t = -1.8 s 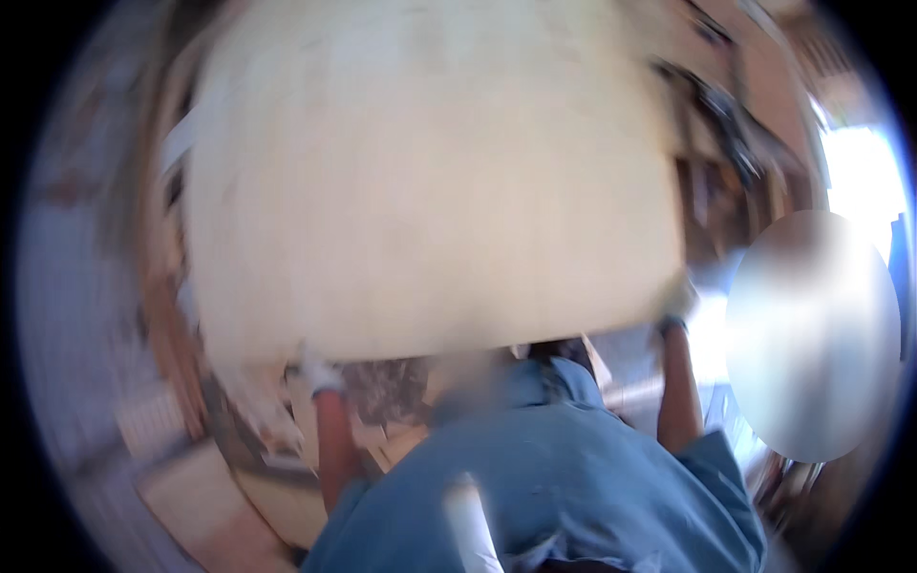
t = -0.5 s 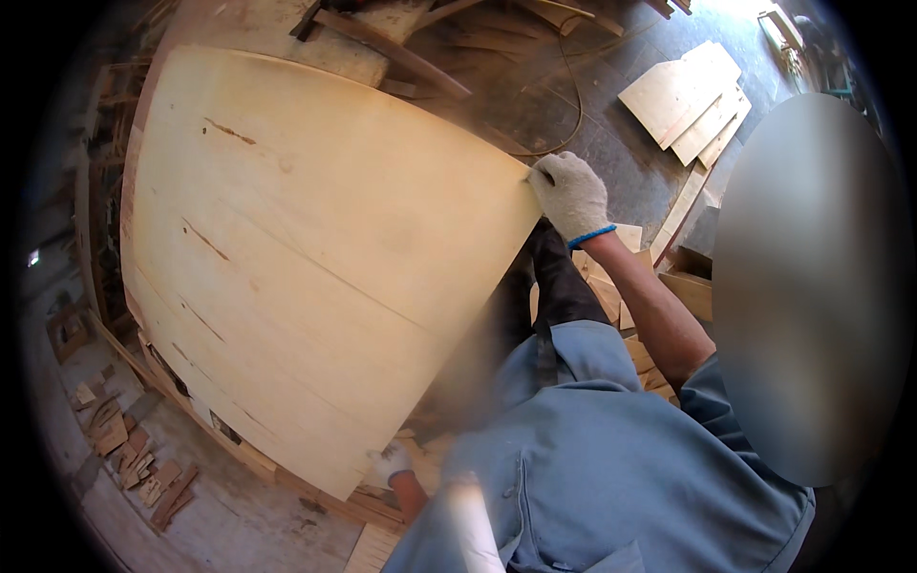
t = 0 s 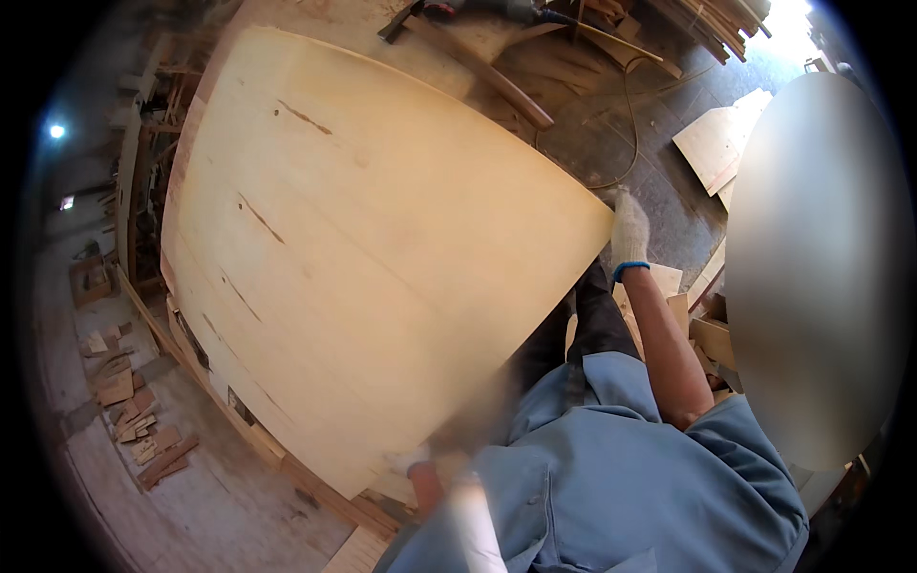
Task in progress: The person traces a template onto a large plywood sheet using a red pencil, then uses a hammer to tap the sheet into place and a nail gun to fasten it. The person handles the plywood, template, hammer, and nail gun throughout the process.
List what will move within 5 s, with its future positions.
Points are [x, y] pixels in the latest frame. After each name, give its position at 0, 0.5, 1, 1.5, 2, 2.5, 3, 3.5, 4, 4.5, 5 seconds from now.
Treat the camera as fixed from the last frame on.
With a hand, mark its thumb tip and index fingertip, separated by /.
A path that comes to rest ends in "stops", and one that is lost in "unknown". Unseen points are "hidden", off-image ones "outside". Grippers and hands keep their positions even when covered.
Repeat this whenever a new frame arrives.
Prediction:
large pale plywood sheet: [344, 244] [341, 239] [343, 238] [352, 227] [356, 202] [360, 201] [366, 199] [363, 209] [369, 224] [366, 225] [354, 219]
claw hammer with wooden handle: [466, 60] [466, 60] [466, 60] [477, 58] [495, 67] [575, 126] [585, 128] [664, 162] [666, 224] [638, 310] [573, 305]
left hand: [381, 447]/[384, 435] [382, 442]/[391, 430] [391, 437]/[399, 430] [599, 271]/[588, 230] [615, 232]/[607, 229] [615, 233]/[607, 228] [618, 236]/[608, 232] [607, 223]/[603, 216] [572, 175]/[569, 180] [574, 180]/[570, 182] [566, 170]/[560, 174]
right hand: [620, 194]/[621, 192] [609, 194]/[604, 193] [617, 189]/[607, 204] [535, 88]/[538, 99] [590, 162]/[601, 153] [625, 191]/[630, 196] [617, 195]/[622, 202] [663, 240]/[666, 232] [669, 260]/[677, 264] [604, 312]/[600, 320] [546, 305]/[540, 316]

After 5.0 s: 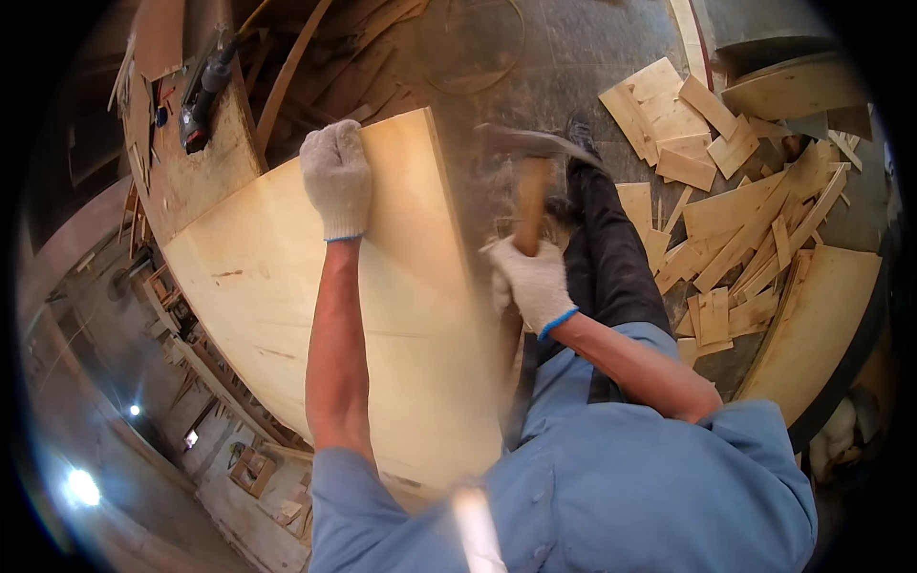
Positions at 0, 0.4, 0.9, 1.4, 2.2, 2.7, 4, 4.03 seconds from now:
large pale plywood sheet: [304, 315] [306, 315] [307, 317] [319, 323] [321, 327] [325, 317] [326, 329] [326, 329]
claw hammer with wooden handle: [529, 215] [539, 206] [537, 192] [497, 54] [488, 81] [630, 144] [639, 398] [634, 404]
left hand: [350, 129]/[356, 136] [350, 130]/[356, 138] [346, 130]/[352, 133] [343, 138]/[346, 142] [343, 139]/[345, 145] [344, 119]/[341, 127] [488, 464]/[468, 466] [492, 467]/[471, 468]
right hand: [486, 248]/[493, 262] [501, 236]/[504, 253] [514, 230]/[524, 238] [502, 74]/[517, 68] [496, 80]/[519, 71] [608, 170]/[623, 175] [620, 415]/[630, 417] [614, 423]/[624, 424]

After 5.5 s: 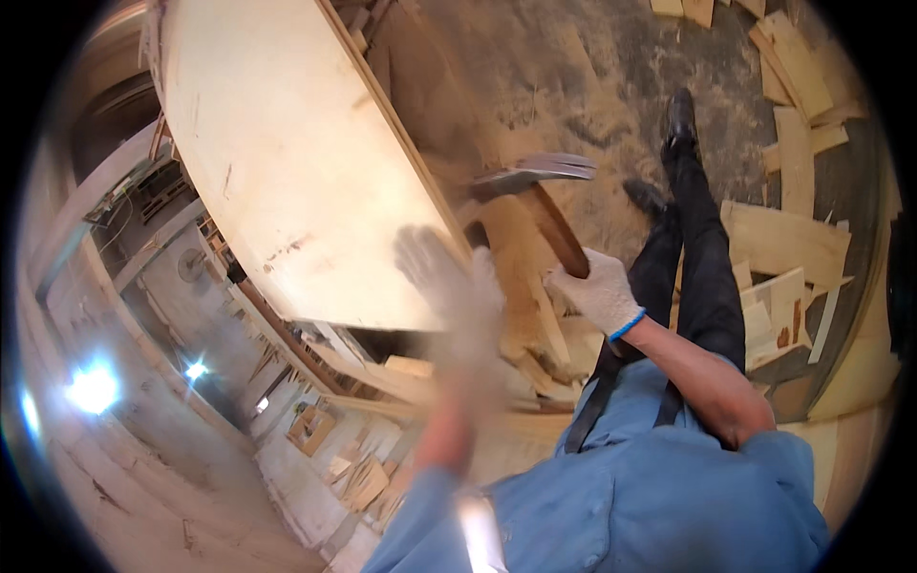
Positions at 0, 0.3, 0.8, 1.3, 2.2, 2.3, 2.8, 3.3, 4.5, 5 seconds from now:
large pale plywood sheet: [265, 100] [265, 100] [265, 100] [265, 100] [196, 45] [193, 39] [163, 43] [173, 77] stops
claw hammer with wooden handle: [559, 236] [709, 129] [813, 173] [784, 62] hidden hidden hidden hidden [133, 55] [144, 65]
left hand: [479, 256]/[416, 230] [427, 129]/[352, 108] outside outside unknown
right hand: [558, 272]/[565, 269] [695, 172]/[704, 180] [799, 201]/[805, 217] [781, 110]/[794, 121] unknown

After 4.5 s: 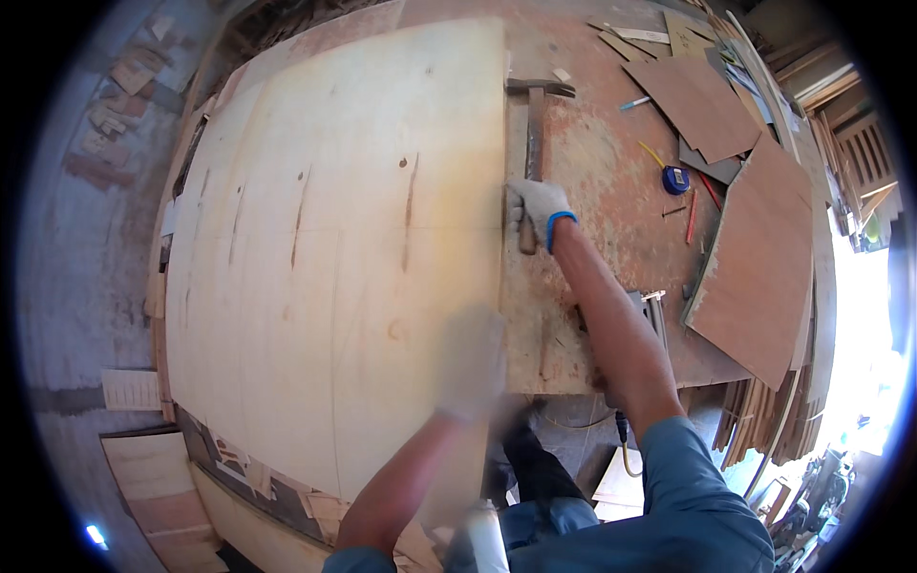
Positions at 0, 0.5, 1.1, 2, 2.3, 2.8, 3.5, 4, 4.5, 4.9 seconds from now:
large pale plywood sheet: [322, 258] [322, 258] [322, 258] [322, 258] [322, 258] [322, 258] [322, 258] [329, 254] [311, 300] [319, 324]
claw hammer with wooden handle: [534, 150] [570, 96] [515, 101] [538, 89] [539, 85] [532, 88] [542, 99] stops
right hand: [513, 179]/[517, 190] [530, 119]/[535, 125] [490, 121]/[495, 128] [517, 108]/[520, 114] [519, 101]/[523, 107] [520, 101]/[526, 108] [505, 115]/[526, 104] [472, 144]/[489, 126] [474, 189]/[485, 188] [486, 252]/[503, 241]

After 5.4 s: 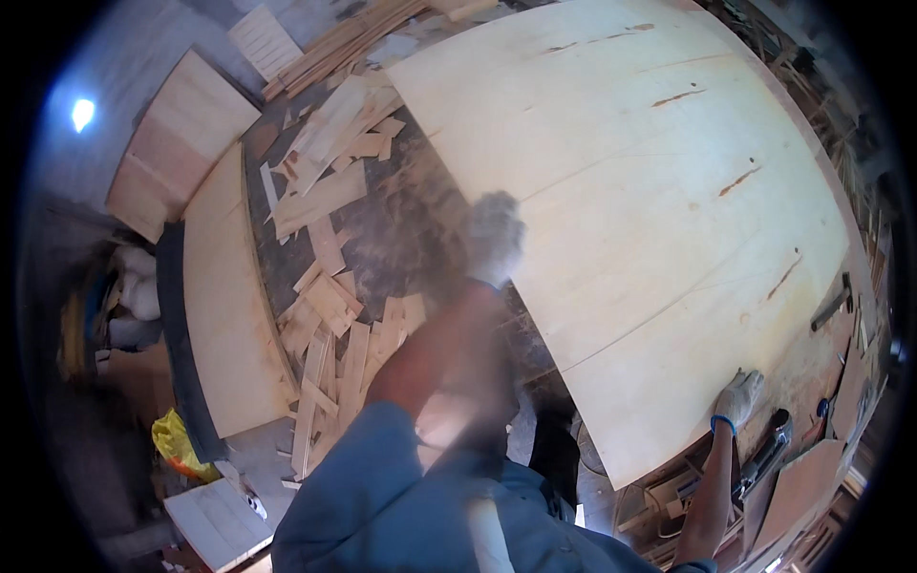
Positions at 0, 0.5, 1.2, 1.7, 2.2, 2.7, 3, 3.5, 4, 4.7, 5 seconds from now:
large pale plywood sheet: [659, 215] [683, 228] [653, 237] [638, 224] [613, 151] [601, 127] [610, 153] [681, 200] stops
claw hammer with wooden handle: [831, 308] [831, 308] [831, 308] [831, 308] [655, 342] [538, 264] [458, 236] [338, 219] [367, 138] [387, 120] [385, 125]
left hand: [516, 230]/[514, 212] [444, 181]/[434, 195] [425, 212]/[413, 209] [418, 215]/[413, 218] [414, 138]/[390, 139] [396, 90]/[398, 99] [405, 87]/[411, 92] [414, 89]/[426, 96] [409, 136]/[415, 141] [423, 142]/[426, 145] [410, 143]/[411, 149]
right hand: [742, 374]/[754, 372] [783, 350]/[787, 358] [805, 316]/[802, 325] [805, 371]/[803, 365] [626, 318]/[627, 324] [494, 236]/[499, 246] [421, 209]/[422, 218] [341, 189]/[337, 196] [363, 110]/[360, 114] [379, 97]/[376, 99] [379, 96]/[377, 99]

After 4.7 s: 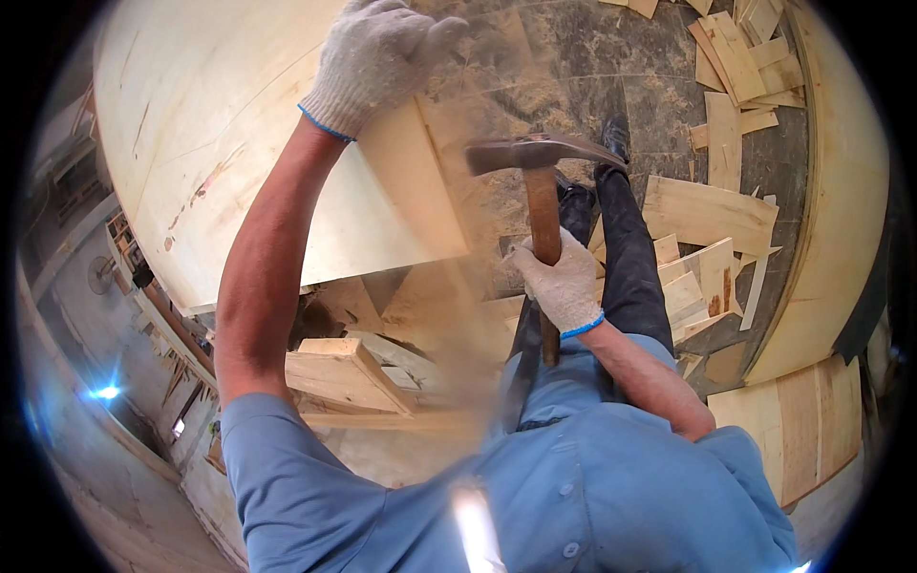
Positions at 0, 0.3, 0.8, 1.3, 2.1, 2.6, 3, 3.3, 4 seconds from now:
claw hammer with wooden handle: [545, 229] [548, 220] [551, 225] [562, 205] [731, 143] [732, 85] outside hidden hidden
left hand: [419, 48]/[419, 46] [437, 40]/[445, 32] [474, 20]/[474, 20] [459, 28]/[445, 28] unknown
right hand: [515, 251]/[525, 252] [515, 252]/[525, 251] [515, 257]/[526, 259] [529, 241]/[540, 245] [716, 162]/[725, 166] [716, 107]/[728, 117] [720, 2]/[736, 12] outside unknown

